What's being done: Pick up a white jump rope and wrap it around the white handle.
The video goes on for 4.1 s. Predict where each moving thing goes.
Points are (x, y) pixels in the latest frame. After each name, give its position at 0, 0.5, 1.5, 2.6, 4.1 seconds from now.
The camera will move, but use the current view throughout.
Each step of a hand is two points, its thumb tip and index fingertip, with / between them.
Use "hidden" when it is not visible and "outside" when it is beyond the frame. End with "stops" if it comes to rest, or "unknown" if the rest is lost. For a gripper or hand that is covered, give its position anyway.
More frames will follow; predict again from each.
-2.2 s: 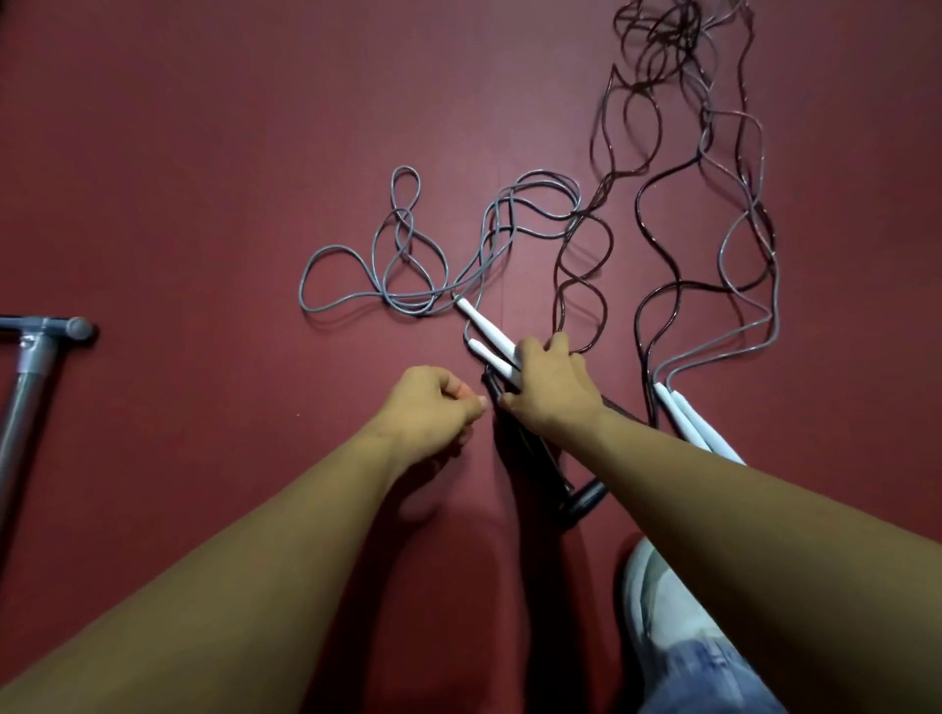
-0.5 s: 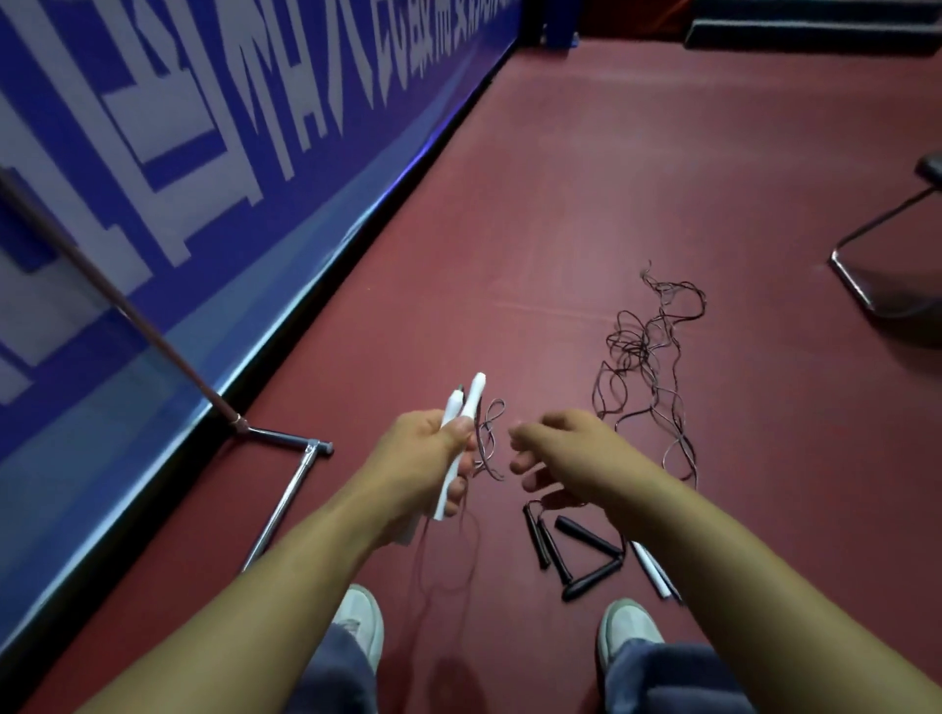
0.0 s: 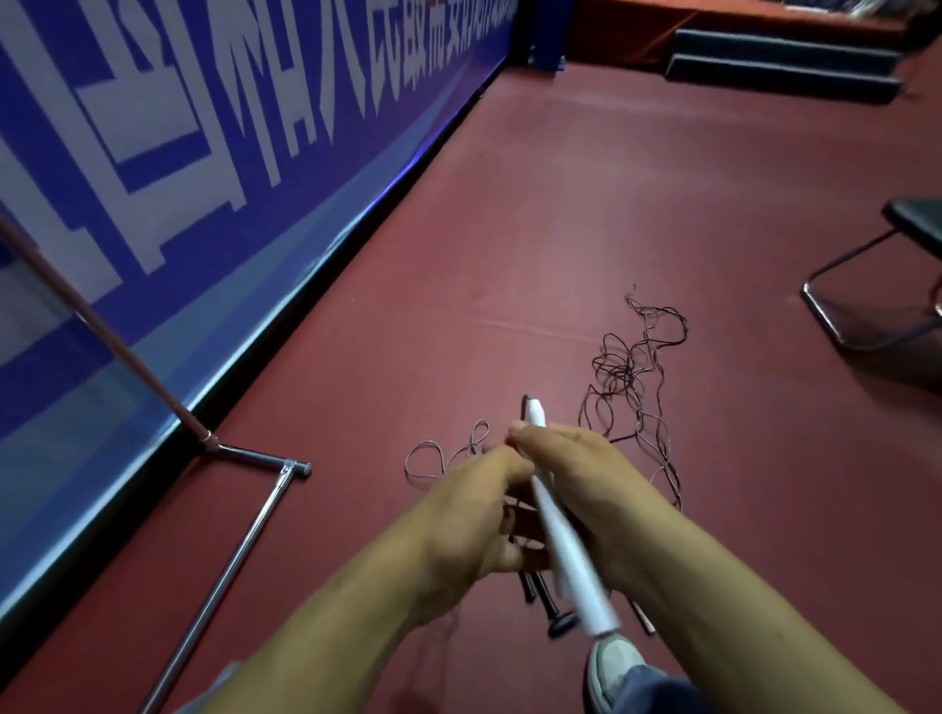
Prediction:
white-handled jump rope with gray cord: (559, 527) (522, 497) (524, 459) (574, 439) (518, 439)
left hand: (544, 446)/(560, 463) (493, 467)/(485, 376) (487, 433)/(513, 441) (537, 413)/(568, 451) (452, 388)/(436, 457)
right hand: (499, 422)/(490, 447) (495, 411)/(462, 398) (508, 471)/(543, 508) (562, 373)/(535, 410) (574, 379)/(576, 378)

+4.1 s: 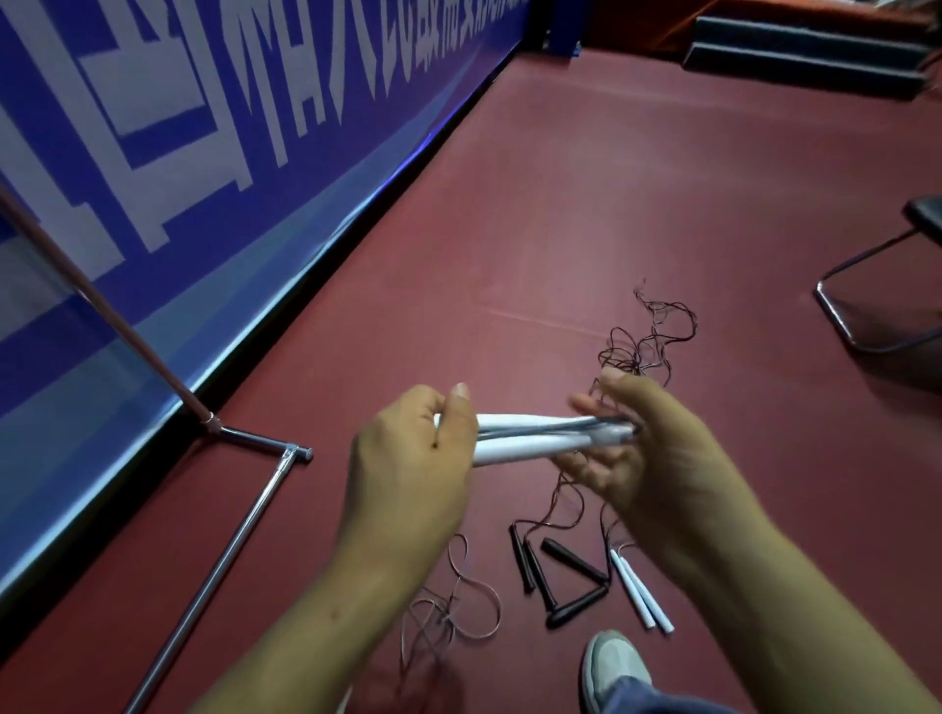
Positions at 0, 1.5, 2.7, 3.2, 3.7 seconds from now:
white-handled jump rope with gray cord: (527, 437) (533, 511) (488, 608) (537, 493) (566, 471)
left hand: (461, 381)/(442, 453) (518, 497)/(504, 520) (467, 541)/(449, 553) (534, 506)/(523, 520) (555, 475)/(549, 505)
right hand: (589, 377)/(589, 376) (506, 538)/(546, 523) (486, 615)/(513, 606) (518, 509)/(561, 514) (538, 477)/(583, 495)

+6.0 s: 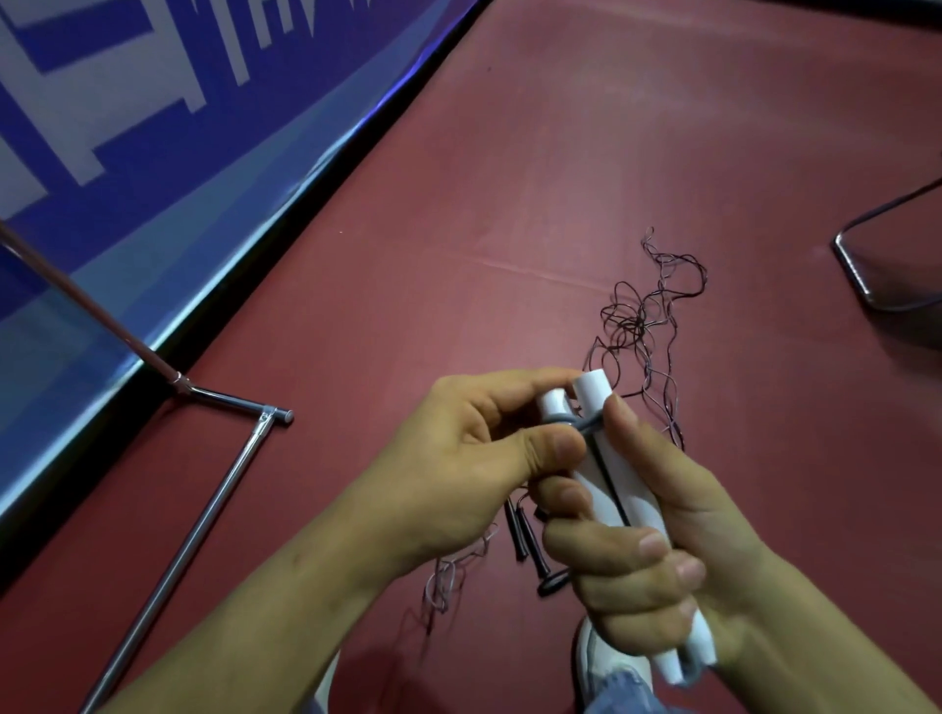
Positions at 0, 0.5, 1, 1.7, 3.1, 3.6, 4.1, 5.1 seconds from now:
white-handled jump rope with gray cord: hidden (595, 498) (570, 499) (556, 462) (584, 462) (571, 455) (549, 472) (581, 457)

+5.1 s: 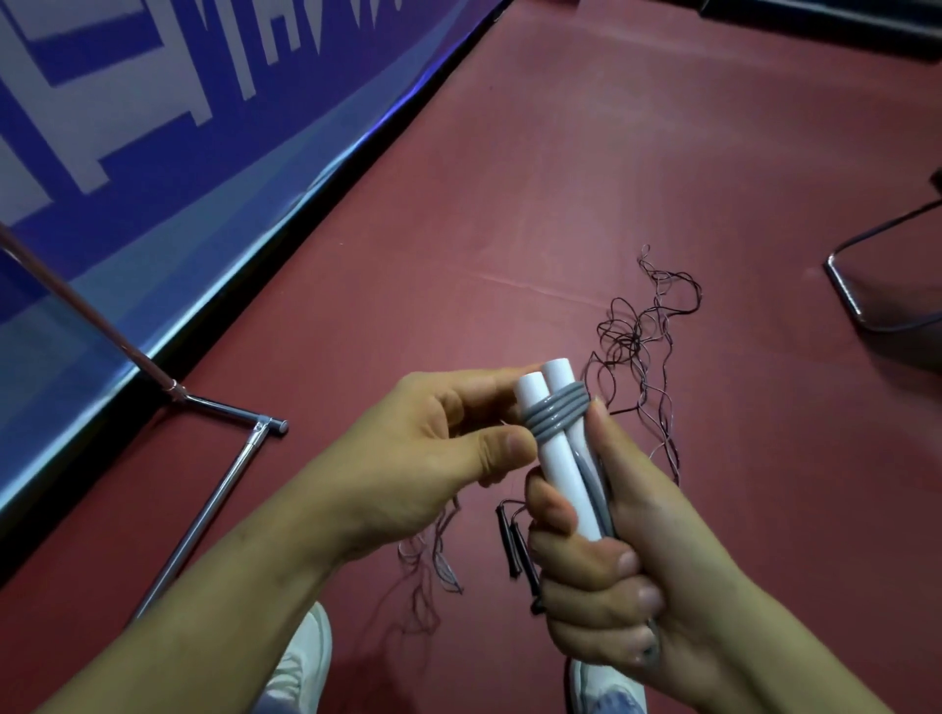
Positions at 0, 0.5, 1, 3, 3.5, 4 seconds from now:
white-handled jump rope with gray cord: (574, 474) (572, 480) (554, 484) (574, 476) (562, 479) (519, 468)
left hand: (543, 439)/(566, 374) (563, 437)/(561, 383) (542, 427)/(529, 391) (553, 450)/(542, 445) (554, 417)/(568, 406) (518, 413)/(521, 398)

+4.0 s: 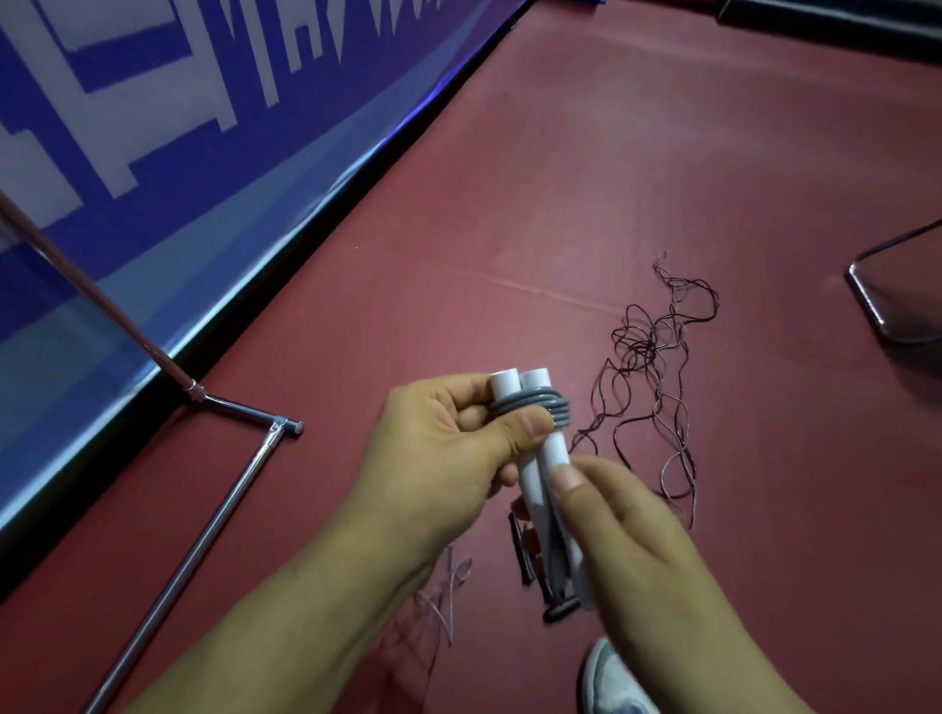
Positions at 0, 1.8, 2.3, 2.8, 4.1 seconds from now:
white-handled jump rope with gray cord: (548, 478) (568, 484) (609, 465) (576, 482) (593, 482)
left hand: (546, 422)/(549, 408) (562, 433)/(557, 429) (582, 447)/(595, 406) (567, 433)/(565, 418) (581, 445)/(585, 421)

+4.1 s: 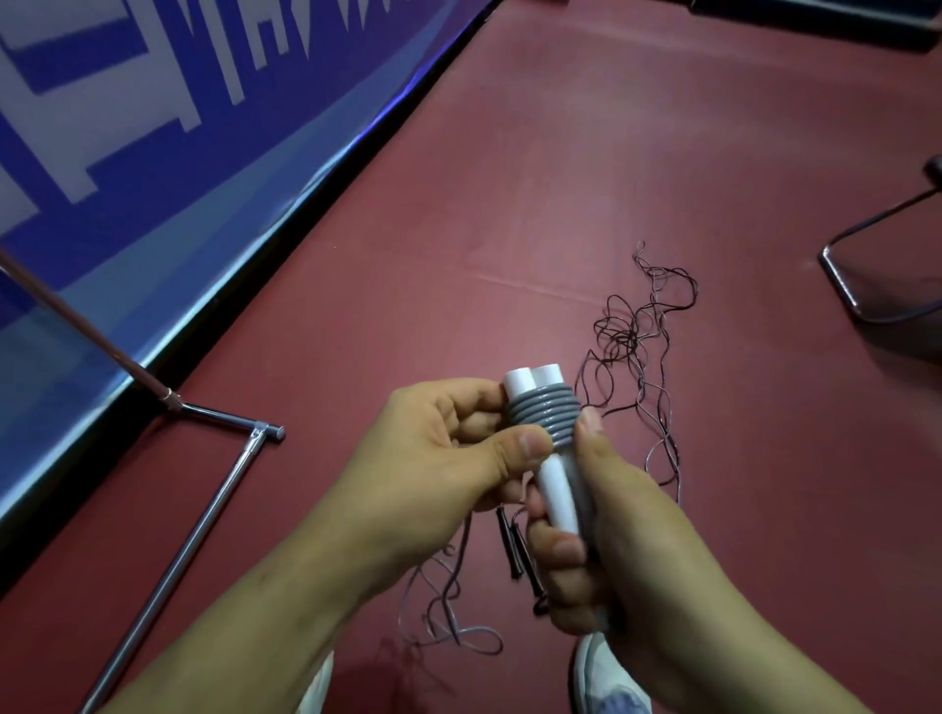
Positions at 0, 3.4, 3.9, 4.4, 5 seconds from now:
white-handled jump rope with gray cord: (559, 474) (562, 462) (537, 458) (560, 446) (562, 465)
left hand: (546, 437)/(550, 412) (560, 468)/(564, 430) (548, 429)/(531, 422) (541, 436)/(555, 400) (548, 466)/(552, 405)

